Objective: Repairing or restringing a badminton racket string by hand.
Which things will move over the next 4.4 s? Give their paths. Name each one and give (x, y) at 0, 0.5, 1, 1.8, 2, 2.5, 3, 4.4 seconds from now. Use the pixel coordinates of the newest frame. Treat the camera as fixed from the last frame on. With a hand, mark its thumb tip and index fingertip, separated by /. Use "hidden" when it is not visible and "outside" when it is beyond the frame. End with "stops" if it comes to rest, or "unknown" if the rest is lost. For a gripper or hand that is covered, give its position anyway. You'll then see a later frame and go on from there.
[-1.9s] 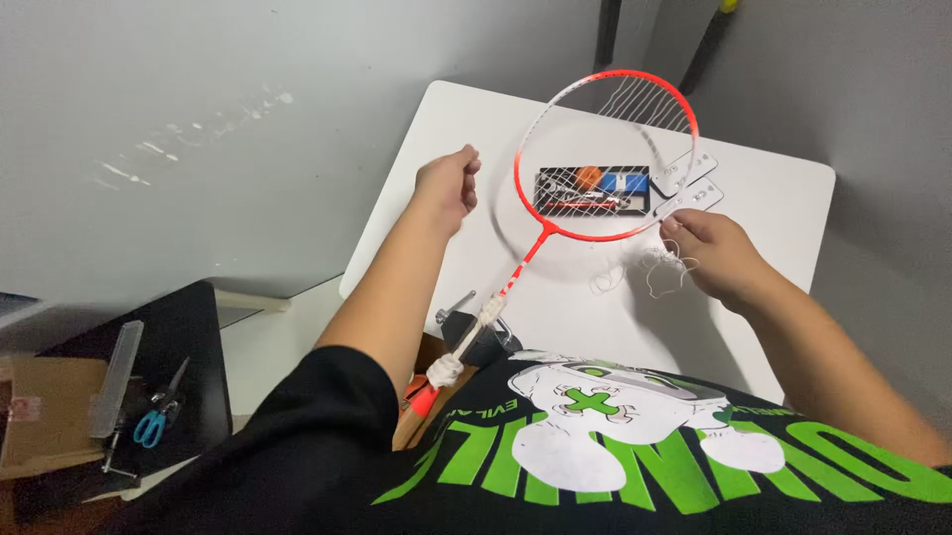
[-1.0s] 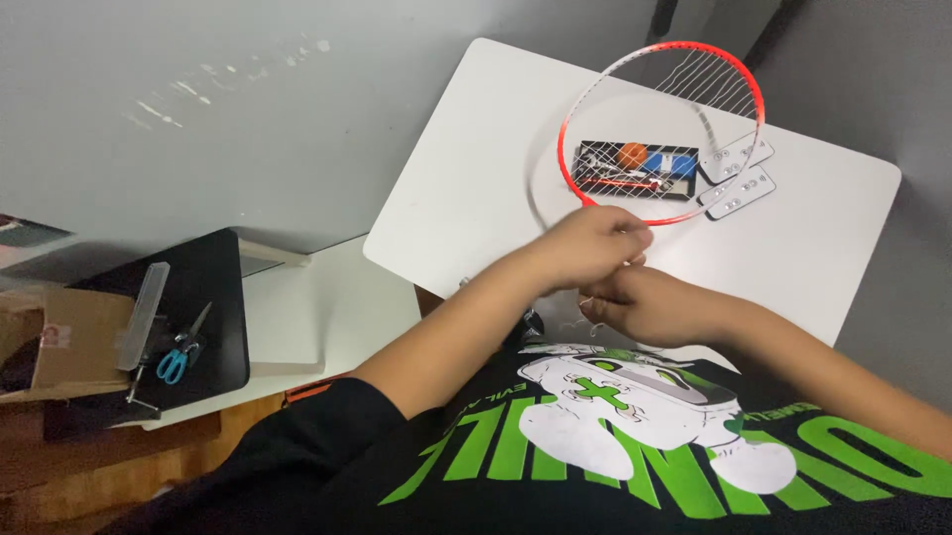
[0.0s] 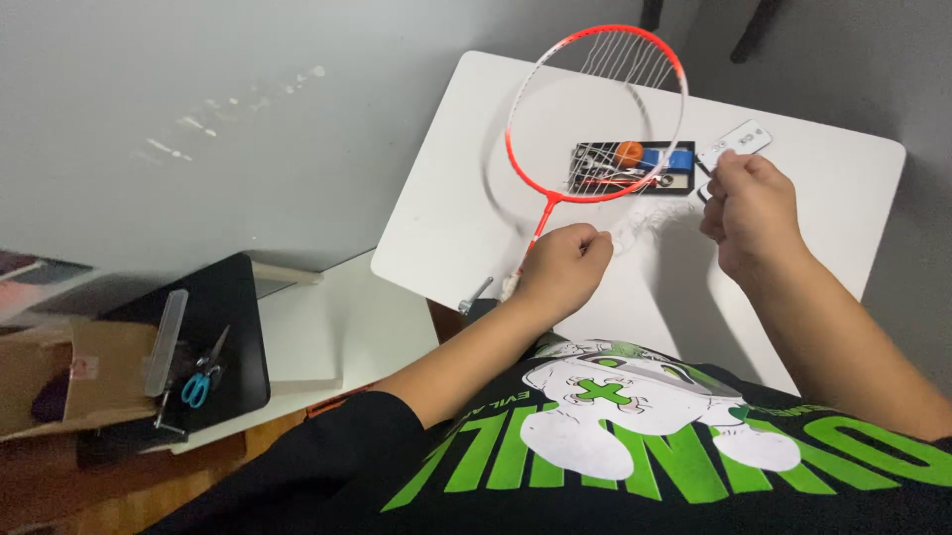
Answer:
white racket string: (640, 226) (625, 224) (623, 220) (621, 211) (620, 207) (621, 210) (621, 215) (601, 247)
left hand: (604, 237)/(595, 261) (597, 242)/(586, 269) (595, 243)/(583, 269) (594, 243)/(584, 269) (591, 244)/(581, 270) (594, 249)/(585, 274) (594, 254)/(586, 275) (585, 257)/(582, 275)
right hand: (728, 155)/(721, 174) (691, 152)/(682, 173) (689, 150)/(677, 169) (664, 143)/(662, 160) (663, 143)/(659, 152) (662, 146)/(661, 134) (656, 151)/(661, 144) (540, 105)/(554, 105)

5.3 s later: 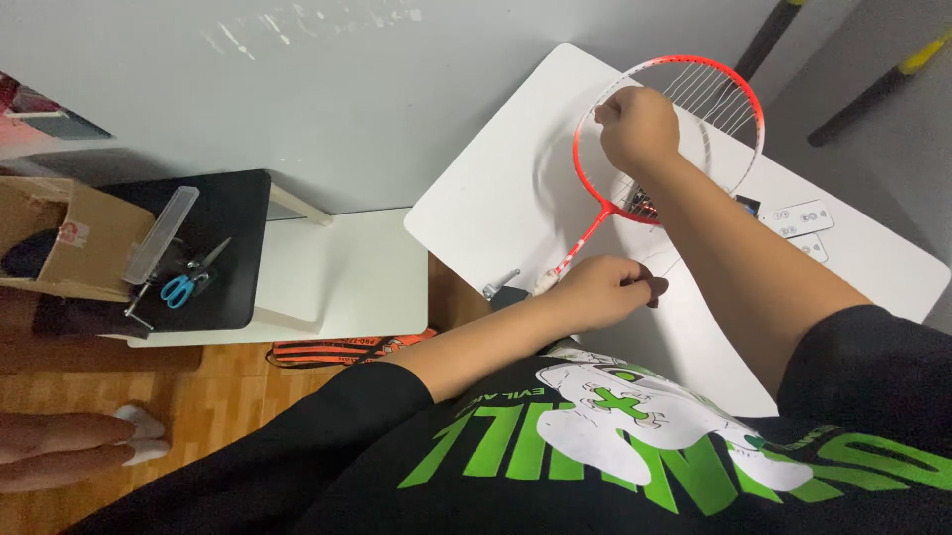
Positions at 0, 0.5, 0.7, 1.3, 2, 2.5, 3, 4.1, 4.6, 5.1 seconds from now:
white racket string: (665, 273) (668, 272) (668, 272) (604, 131) (598, 125) (598, 118) (562, 132) (681, 215) (706, 237) (614, 179)
left hand: (664, 288)/(646, 306) (662, 292)/(648, 310) (658, 286)/(652, 302) (592, 114)/(590, 126) (576, 105)/(584, 116) (551, 79)/(563, 81) (498, 130)/(502, 130) (521, 172)/(507, 188) (517, 178)/(502, 204) (351, 194)/(350, 206)
right hand: (603, 112)/(605, 120) (600, 119)/(604, 125) (599, 115)/(601, 121) (619, 106)/(640, 106) (618, 118)/(639, 122) (613, 126)/(633, 128) (606, 144)/(616, 137) (766, 184)/(769, 172) (770, 210)/(756, 218) (836, 201)/(822, 205)

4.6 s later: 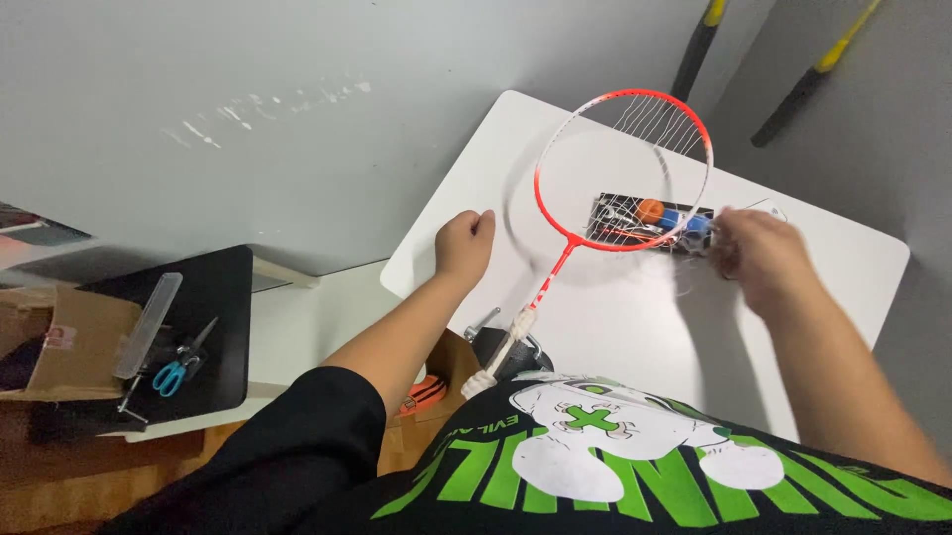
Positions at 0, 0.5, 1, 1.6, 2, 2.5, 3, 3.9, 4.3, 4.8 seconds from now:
white racket string: (677, 245) (582, 202) (367, 245) (482, 269) (467, 237) (417, 276) (481, 282) (395, 264) (471, 295) (416, 253)
left hand: (491, 213)/(481, 239) (336, 249)/(336, 261) (194, 333)/(201, 316) (504, 238)/(486, 253) (425, 203)/(432, 225) (343, 311)/(337, 319) (484, 267)/(467, 265) (346, 273)/(343, 275) (489, 256)/(473, 280) (382, 233)/(382, 259)
right hand: (730, 212)/(719, 221) (789, 196)/(778, 201) (489, 215)/(493, 170) (452, 369)/(439, 361) (451, 319)/(440, 319) (467, 257)/(469, 224) (421, 371)/(412, 383) (443, 302)/(445, 296) (420, 394)/(426, 388) (443, 306)/(433, 300)

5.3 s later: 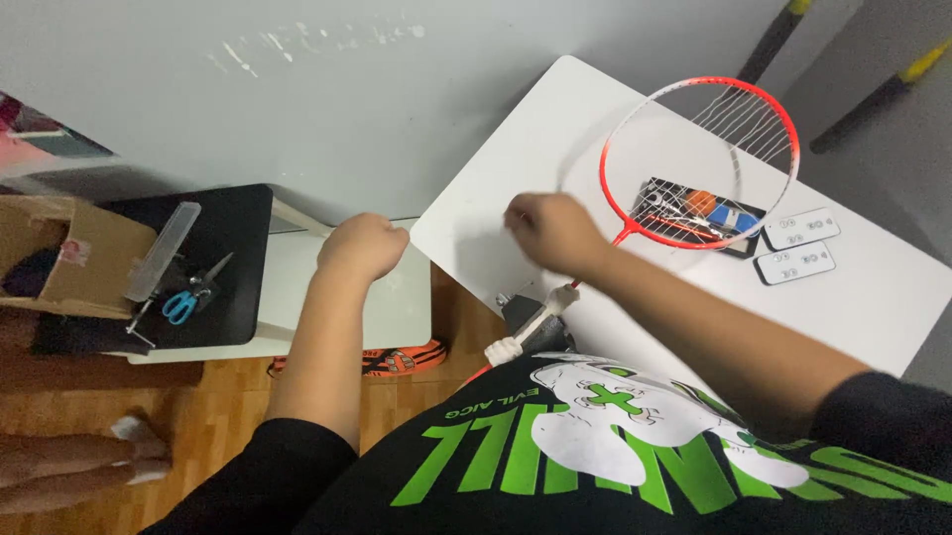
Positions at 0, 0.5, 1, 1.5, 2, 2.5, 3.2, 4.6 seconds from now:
white racket string: (454, 220) (514, 231) (514, 232) (541, 213) (542, 211) (546, 210) (554, 217) (576, 182)
left hand: (397, 238)/(391, 248) (541, 192)/(538, 195) (542, 148)/(553, 126) (599, 115)/(604, 92) (606, 115)/(615, 94) (605, 109)/(618, 92) (624, 126)/(638, 114) (749, 201)/(754, 200)
right hand: (514, 221)/(512, 218) (480, 294)/(467, 288) (479, 293)/(480, 290) (479, 300)/(480, 301) (479, 303)/(481, 303) (479, 299)/(482, 306) (480, 302)/(482, 310) (483, 317)/(487, 311)

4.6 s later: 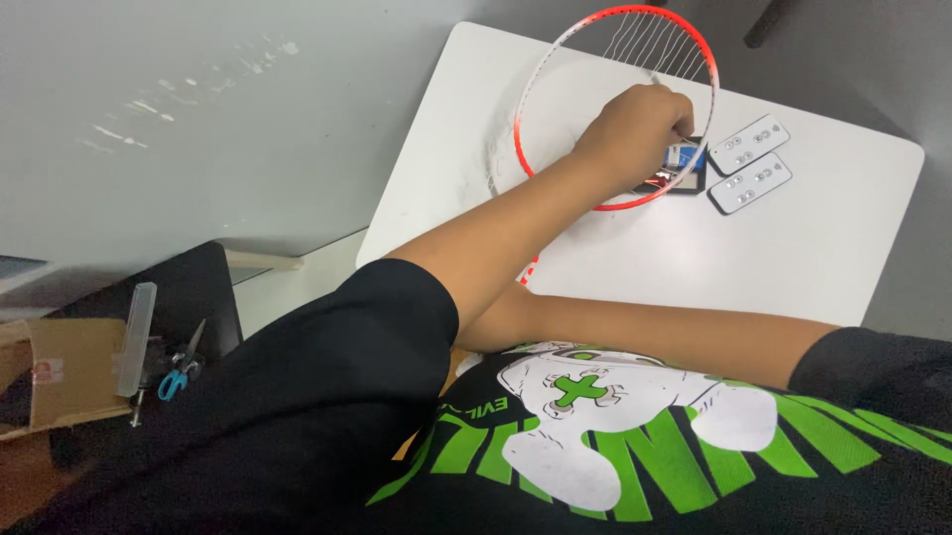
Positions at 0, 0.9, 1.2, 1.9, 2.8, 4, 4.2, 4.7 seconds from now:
white racket string: (488, 166) (486, 159) (485, 157) (490, 161) (638, 121) (600, 130) (525, 111) (325, 194)
left hand: (672, 135)/(677, 132) (673, 132)/(682, 133) (690, 123)/(704, 119) (713, 151)/(712, 156) (722, 166)/(720, 155) (491, 63)/(491, 54) (408, 73)/(403, 64) (50, 269)/(64, 261)
right hand: (433, 330)/(439, 321) (433, 338)/(438, 323) (437, 340)/(447, 333) (459, 321)/(413, 271) (709, 154)/(709, 138) (741, 142)/(718, 159) (732, 144)/(722, 152) (716, 161)/(718, 171)

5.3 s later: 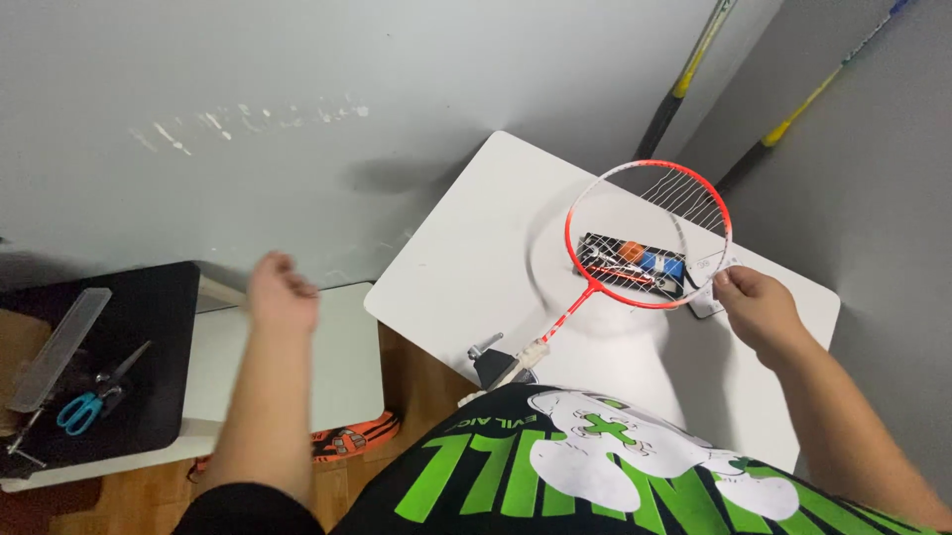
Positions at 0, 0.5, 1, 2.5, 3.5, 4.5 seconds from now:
white racket string: (402, 245) (399, 249) (528, 355) (638, 346) (597, 281) (566, 299)
left hand: (276, 254)/(279, 260) (367, 228)/(365, 220) (581, 272)/(593, 294) (556, 271)/(575, 272) (609, 199)/(621, 228) (670, 247)/(662, 286)
right hand: (717, 278)/(708, 292) (736, 332)/(736, 345) (550, 351)/(551, 371) (697, 288)/(667, 284) (604, 295)/(579, 308) (559, 325)/(568, 357)

